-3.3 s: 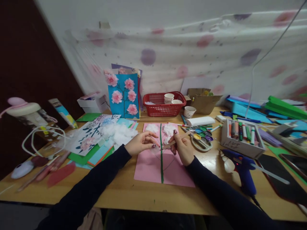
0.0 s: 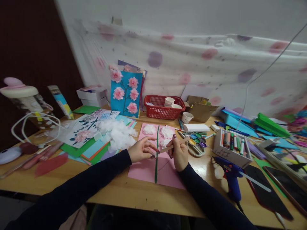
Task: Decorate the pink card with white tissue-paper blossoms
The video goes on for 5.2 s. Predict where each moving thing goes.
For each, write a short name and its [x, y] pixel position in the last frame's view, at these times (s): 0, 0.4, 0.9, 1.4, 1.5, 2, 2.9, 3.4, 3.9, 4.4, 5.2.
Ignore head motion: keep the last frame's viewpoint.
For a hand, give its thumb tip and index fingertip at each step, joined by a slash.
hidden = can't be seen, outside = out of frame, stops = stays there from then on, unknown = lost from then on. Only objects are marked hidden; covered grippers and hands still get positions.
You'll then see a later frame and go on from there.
wooden pencil: [173, 146] [172, 146] [169, 148] [166, 147] [167, 146] [162, 143] [162, 141] [164, 142] [162, 141] [161, 141] [167, 141]
white tissue-paper piece: [155, 155] [155, 155] [154, 155] [152, 153] [151, 149] [145, 142] hidden hidden hidden hidden hidden
left hand: [155, 158]/[155, 141] [157, 158]/[155, 141] [157, 156]/[156, 142] [153, 156]/[154, 139] [152, 154]/[153, 137] [147, 141]/[145, 129] [149, 142]/[152, 128] [149, 142]/[152, 128] [149, 142]/[154, 129] [149, 142]/[154, 130] [138, 128]/[142, 119]
right hand: [175, 135]/[169, 147] [174, 135]/[168, 146] [171, 137]/[165, 149] [170, 137]/[164, 147] [173, 136]/[166, 145] [162, 139]/[157, 144] [161, 137]/[157, 143] [163, 138]/[159, 144] [160, 139]/[157, 146] [159, 139]/[157, 146] [166, 136]/[160, 141]

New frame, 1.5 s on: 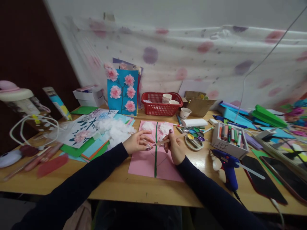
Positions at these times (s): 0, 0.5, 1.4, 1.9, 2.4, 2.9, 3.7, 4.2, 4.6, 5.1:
wooden pencil: [166, 141] [160, 139] [161, 137] [163, 138] [160, 138] [160, 137] [165, 137] stops
white tissue-paper piece: [150, 146] [143, 139] hidden hidden hidden hidden hidden hidden hidden hidden
left hand: [151, 150]/[151, 134] [145, 138]/[143, 127] [148, 139]/[150, 125] [148, 139]/[150, 125] [148, 139]/[152, 126] [148, 139]/[152, 127] [136, 125]/[139, 116] [117, 130]/[116, 130] [116, 141]/[115, 138] [117, 139]/[118, 135]
right hand: [170, 131]/[164, 141] [160, 135]/[156, 141] [159, 134]/[156, 140] [161, 134]/[157, 141] [158, 135]/[155, 142] [158, 136]/[155, 143] [164, 133]/[159, 138] [171, 132]/[165, 136] [168, 132]/[163, 137] [168, 132]/[163, 138]

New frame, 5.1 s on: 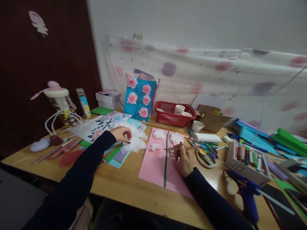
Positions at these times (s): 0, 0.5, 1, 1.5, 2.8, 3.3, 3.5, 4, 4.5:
wooden pencil: [180, 148] [180, 148] [179, 149] [179, 150] [175, 157] [174, 157] [174, 158] [175, 156] [179, 154]
white tissue-paper piece: hidden [131, 138] [154, 147] [161, 150] [164, 167] [164, 170] [164, 169] [165, 165] [165, 164]
left hand: [130, 142]/[131, 139] [130, 139]/[134, 137] [152, 146]/[154, 142] [161, 152]/[158, 149] [166, 165]/[164, 165] [166, 170]/[166, 166] [167, 168]/[167, 166] [165, 171]/[167, 162] [167, 165]/[167, 162]
right hand: [182, 144]/[174, 148] [181, 144]/[174, 149] [183, 144]/[175, 149] [181, 144]/[174, 150] [175, 147]/[171, 159] [173, 148]/[170, 160] [173, 148]/[170, 160] [174, 147]/[171, 157] [182, 145]/[179, 153]

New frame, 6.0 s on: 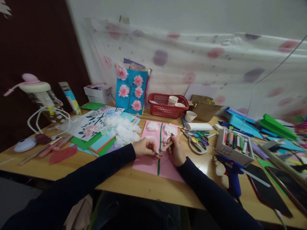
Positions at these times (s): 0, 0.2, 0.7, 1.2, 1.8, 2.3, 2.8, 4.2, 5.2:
wooden pencil: [169, 145] [168, 145] [168, 144] [170, 139] [167, 138] [168, 138] [166, 139] [172, 138] [170, 140]
white tissue-paper piece: [157, 153] [156, 152] [158, 153] [148, 138] hidden hidden hidden hidden hidden
left hand: [159, 154]/[153, 150] [159, 154]/[155, 147] [160, 152]/[158, 146] [151, 138]/[150, 132] [153, 139]/[153, 130] [153, 138]/[154, 128] [153, 138]/[155, 129] [142, 136]/[144, 127] [129, 122]/[131, 122]
right hand: [171, 136]/[168, 143] [170, 136]/[166, 144] [171, 135]/[166, 144] [171, 134]/[166, 140] [165, 136]/[160, 139] [167, 136]/[163, 140] [165, 136]/[161, 139] [171, 133]/[166, 141] [168, 135]/[165, 145]

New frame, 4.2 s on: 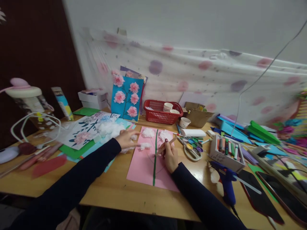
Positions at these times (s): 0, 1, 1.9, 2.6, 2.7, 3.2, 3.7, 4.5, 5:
wooden pencil: [167, 145] [165, 146] [165, 147] [164, 148] [164, 148] [163, 148] [161, 148] [163, 146] [165, 147]
white tissue-paper piece: hidden hidden hidden hidden hidden [128, 129] [143, 147] [150, 150] [150, 152]
left hand: [138, 143]/[139, 134] [125, 128]/[126, 128] [126, 129]/[127, 127] [129, 133]/[128, 132] [130, 138]/[130, 132] [128, 132]/[130, 126] [145, 145]/[146, 133] [148, 154]/[147, 154] [150, 154]/[147, 155]
right hand: [166, 140]/[161, 148] [163, 142]/[160, 152] [163, 142]/[160, 153] [162, 144]/[159, 154] [162, 144]/[159, 154] [164, 141]/[159, 147] [162, 142]/[157, 147] [163, 143]/[158, 147] [165, 143]/[159, 148]

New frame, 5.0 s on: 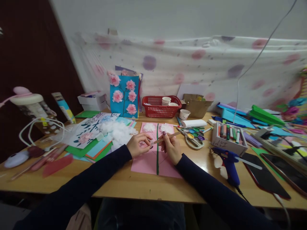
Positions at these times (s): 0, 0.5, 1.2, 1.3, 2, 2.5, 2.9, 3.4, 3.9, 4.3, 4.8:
white tissue-paper piece: [151, 144] [151, 145] [150, 143] [150, 143] [150, 146] [150, 143] [142, 129] [147, 139] hidden hidden hidden
left hand: [151, 146]/[149, 147] [152, 148]/[148, 146] [152, 144]/[149, 137] [151, 145]/[149, 137] [153, 147]/[150, 139] [152, 144]/[149, 137] [144, 131]/[142, 122] [148, 139]/[150, 128] [150, 140]/[152, 128] stops
right hand: [164, 133]/[160, 140] [164, 133]/[159, 140] [169, 131]/[164, 138] [169, 131]/[164, 138] [166, 133]/[161, 140] [167, 132]/[162, 139] [167, 130]/[162, 135] [161, 132]/[158, 137] [163, 132]/[160, 137] [159, 134]/[157, 140] [157, 135]/[155, 140]

